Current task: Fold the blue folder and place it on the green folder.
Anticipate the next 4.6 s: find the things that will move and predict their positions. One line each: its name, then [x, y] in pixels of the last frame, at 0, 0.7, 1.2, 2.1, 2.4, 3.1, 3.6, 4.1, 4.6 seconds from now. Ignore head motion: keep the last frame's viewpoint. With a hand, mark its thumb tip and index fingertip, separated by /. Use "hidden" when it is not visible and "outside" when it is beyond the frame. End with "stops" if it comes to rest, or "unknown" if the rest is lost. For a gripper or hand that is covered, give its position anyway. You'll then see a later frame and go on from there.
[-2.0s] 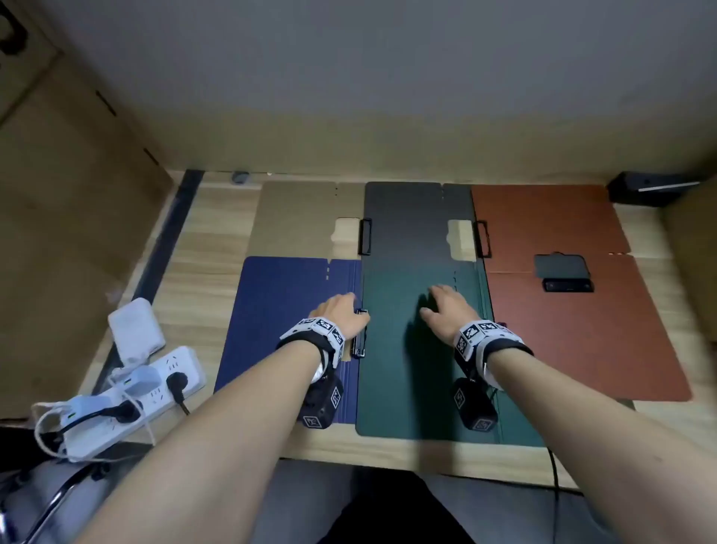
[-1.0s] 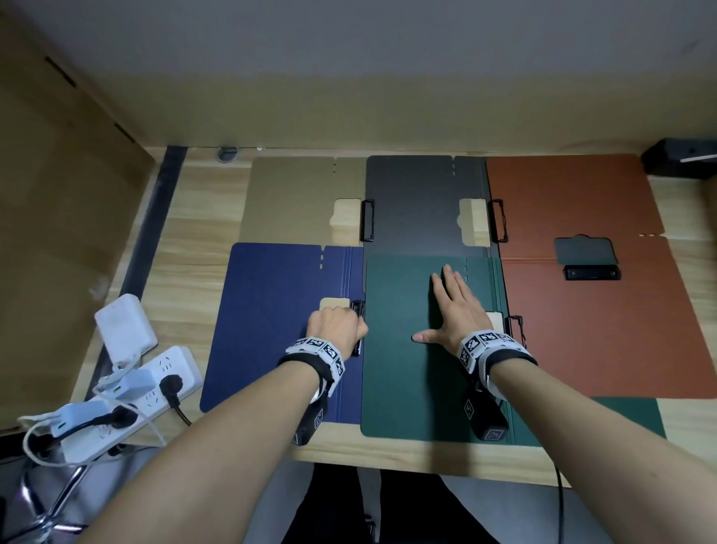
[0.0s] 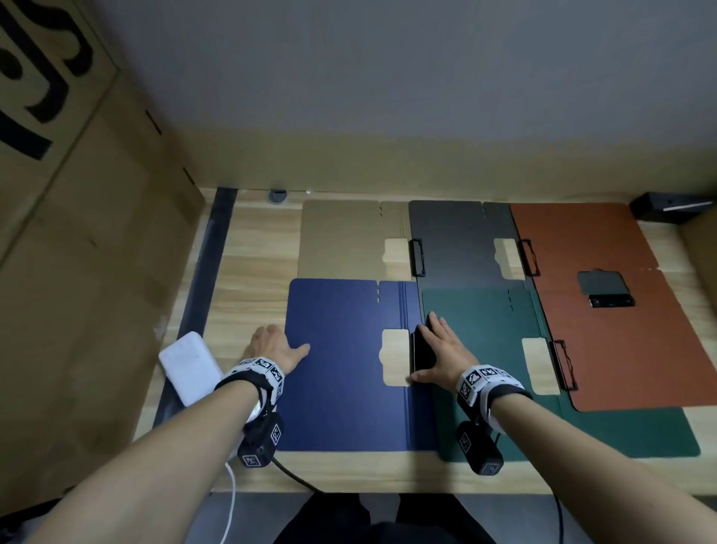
blue folder: [356, 365] [356, 353] [318, 359] [393, 347] [390, 350] [348, 340] [350, 313] [454, 307] [540, 349]
left hand: [310, 345]/[281, 343] [308, 333]/[300, 322] [236, 327]/[221, 322] [375, 293]/[372, 307] [335, 352]/[329, 349] [308, 323]/[298, 335] [300, 289]/[292, 292] [408, 289]/[403, 294] [442, 345]/[445, 352]
right hand: [410, 376]/[422, 319] [411, 371]/[425, 317] [392, 354]/[402, 323] [450, 297]/[432, 321] [441, 336]/[437, 332] [388, 332]/[402, 337] [395, 308]/[400, 296] [512, 291]/[514, 293] [588, 288]/[595, 297]

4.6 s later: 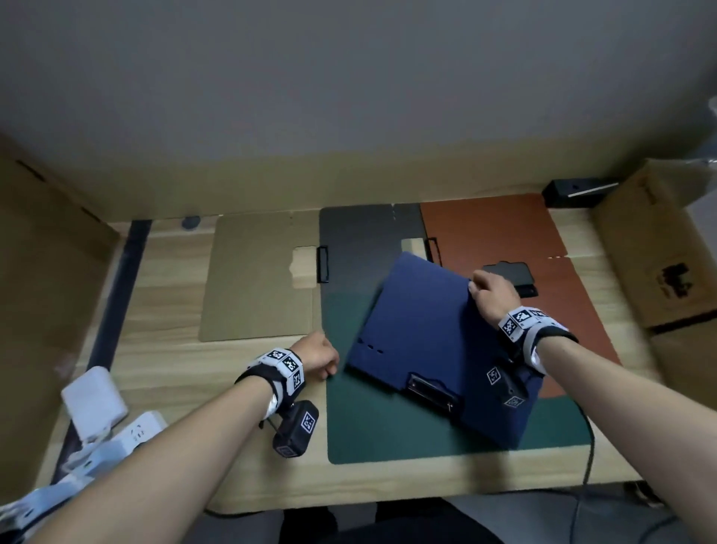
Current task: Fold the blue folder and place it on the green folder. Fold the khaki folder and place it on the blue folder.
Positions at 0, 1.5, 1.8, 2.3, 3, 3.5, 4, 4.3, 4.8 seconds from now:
blue folder: [443, 350] [433, 379] stops
khaki folder: [263, 275] [263, 258] [253, 262] [237, 266] [242, 289] [218, 285] [194, 277] [214, 270] [250, 272]
left hand: [334, 357]/[336, 363] [315, 265]/[313, 269] [288, 275]/[299, 278] [262, 261]/[253, 279] [179, 312]/[159, 318] [126, 303]/[99, 303] [95, 291]/[75, 278] [162, 239]/[164, 257] [217, 307]/[211, 312]
right hand: [473, 286]/[477, 295] [361, 292]/[362, 253] [363, 292]/[363, 252] [349, 282]/[359, 248] [304, 323]/[301, 273] [285, 328]/[287, 277] [261, 311]/[268, 276] [283, 269]/[289, 264] [301, 283]/[314, 284]

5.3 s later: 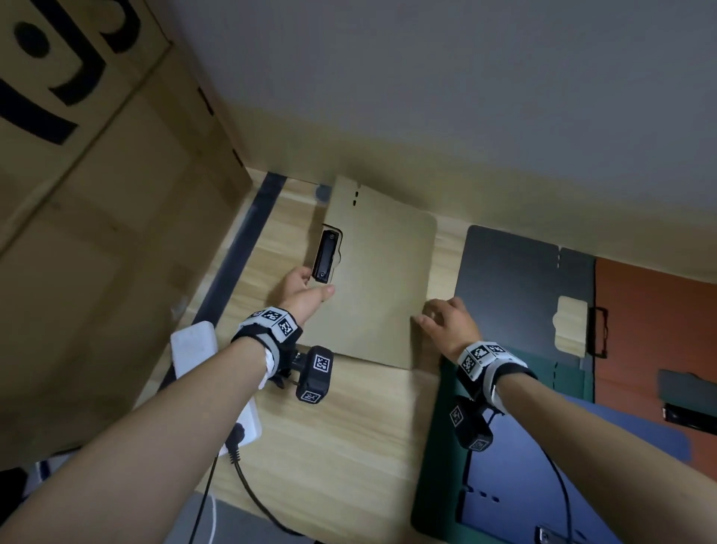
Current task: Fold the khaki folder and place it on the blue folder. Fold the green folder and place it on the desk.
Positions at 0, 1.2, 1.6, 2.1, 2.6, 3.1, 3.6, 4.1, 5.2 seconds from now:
blue folder: [543, 482] [543, 482] [543, 482] [502, 464] [460, 446] [417, 426] [365, 373] [356, 382] [356, 382]
khaki folder: [372, 275] [634, 491] [588, 498] [561, 469] [512, 387] [422, 334] [372, 289] stops
left hand: [332, 289]/[309, 273] [454, 413]/[458, 408] [495, 451]/[476, 443] [490, 415]/[489, 407] [449, 332]/[408, 291] [372, 330]/[366, 329] [324, 277]/[325, 277] [322, 282]/[323, 277] [606, 458]/[576, 457]
right hand: [417, 315]/[429, 311] [659, 406]/[651, 409] [589, 413]/[583, 413] [576, 405]/[583, 397] [573, 349]/[573, 356] [477, 324]/[481, 332] [414, 302]/[436, 292] [416, 302]/[441, 286] [673, 475]/[675, 454]

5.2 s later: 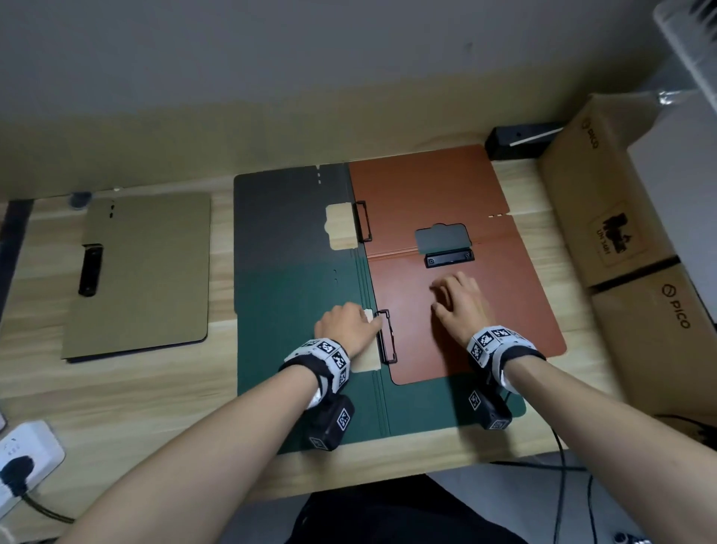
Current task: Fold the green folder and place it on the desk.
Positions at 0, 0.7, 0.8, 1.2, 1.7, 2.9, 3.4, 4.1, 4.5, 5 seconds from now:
green folder: [330, 348] [342, 360] [345, 361] [345, 365] [334, 374] [280, 381] [257, 387] [211, 409] [210, 427] [277, 393]
left hand: [378, 316]/[364, 328] [398, 328]/[375, 336] [397, 329]/[378, 338] [370, 340]/[357, 353] [355, 341]/[333, 360] [182, 366]/[172, 371] [116, 375]/[97, 378] [81, 371]/[55, 378] [113, 350]/[86, 369] [272, 338]/[266, 353]
right hand: [436, 305]/[433, 289] [407, 334]/[434, 280] [407, 334]/[433, 279] [410, 337]/[432, 280] [410, 337]/[431, 280] [358, 378]/[348, 319] [344, 400]/[333, 325] [323, 403]/[314, 334] [310, 358]/[318, 318] [347, 342]/[350, 358]

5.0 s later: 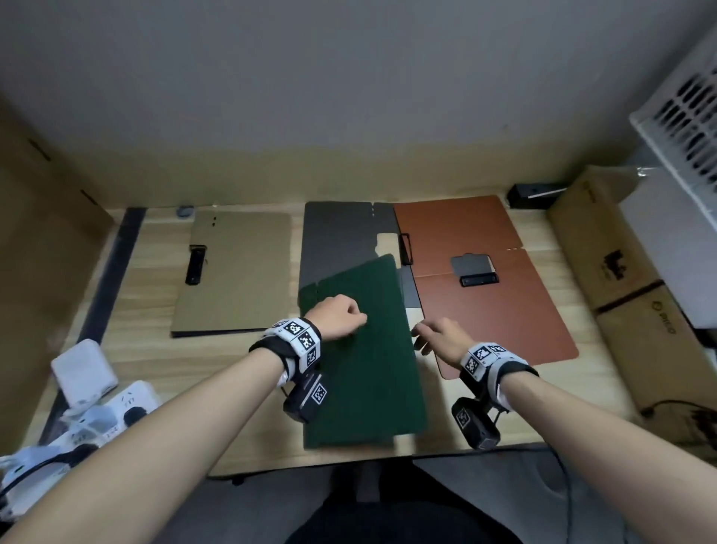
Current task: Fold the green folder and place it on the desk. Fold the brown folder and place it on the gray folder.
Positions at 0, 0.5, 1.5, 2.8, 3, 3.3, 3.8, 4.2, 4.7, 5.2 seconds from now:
green folder: [367, 359] [364, 357] [271, 272] [239, 267] stops
brown folder: [479, 279] [479, 279] [479, 279] [479, 279] [479, 279] [479, 279] [479, 279] [478, 300] [483, 302] [495, 305]
gray folder: [350, 238] [350, 238] [350, 238] [350, 238] [350, 238] [350, 238] [350, 238] [350, 238] [365, 257] [373, 258]
left hand: [366, 316]/[359, 328] [318, 364]/[305, 357] [229, 262]/[223, 254] [194, 262]/[181, 245] [228, 254]/[223, 234] [323, 280]/[329, 260] [355, 312]/[354, 287] [403, 273]/[398, 271] [399, 263]/[399, 263] [432, 267]/[421, 264]
right hand: [417, 327]/[416, 343] [403, 352]/[415, 338] [307, 277]/[324, 268] [286, 266]/[298, 256] [333, 271]/[341, 256] [439, 291]/[448, 270] [468, 300]/[472, 284] [465, 301]/[471, 290] [470, 303]/[478, 293] [480, 304]/[489, 295]

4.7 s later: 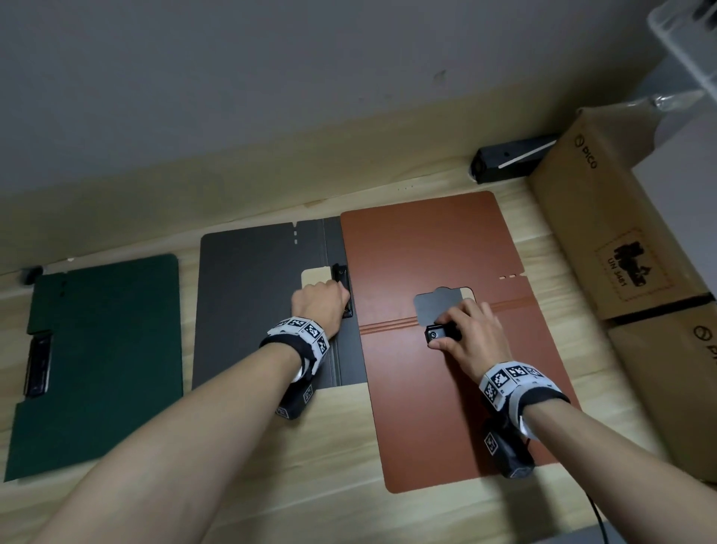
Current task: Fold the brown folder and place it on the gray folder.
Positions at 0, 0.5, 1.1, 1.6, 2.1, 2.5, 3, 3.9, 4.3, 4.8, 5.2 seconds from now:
brown folder: [450, 331] [466, 333] [453, 338] [352, 373] [329, 357] [315, 376] [297, 384] [302, 405] [366, 368] [359, 374] [293, 381]
gray folder: [278, 303] [288, 305] [329, 244] stops
left hand: [327, 302]/[328, 299] [369, 305]/[356, 300] [370, 325]/[361, 310] [247, 395]/[238, 387] [161, 398]/[173, 394] [131, 369]/[151, 376] [162, 409]/[138, 408] [160, 338]/[184, 373] [309, 349]/[326, 350] [306, 394]/[300, 393] [218, 408]/[212, 389]
right hand: [430, 345]/[440, 325] [443, 345]/[455, 327] [453, 341]/[462, 315] [420, 305]/[428, 308] [373, 250]/[367, 257] [288, 264]/[292, 275] [295, 315]/[289, 310] [337, 330]/[333, 335] [429, 316]/[422, 354] [408, 365]/[419, 342] [343, 366]/[350, 363]

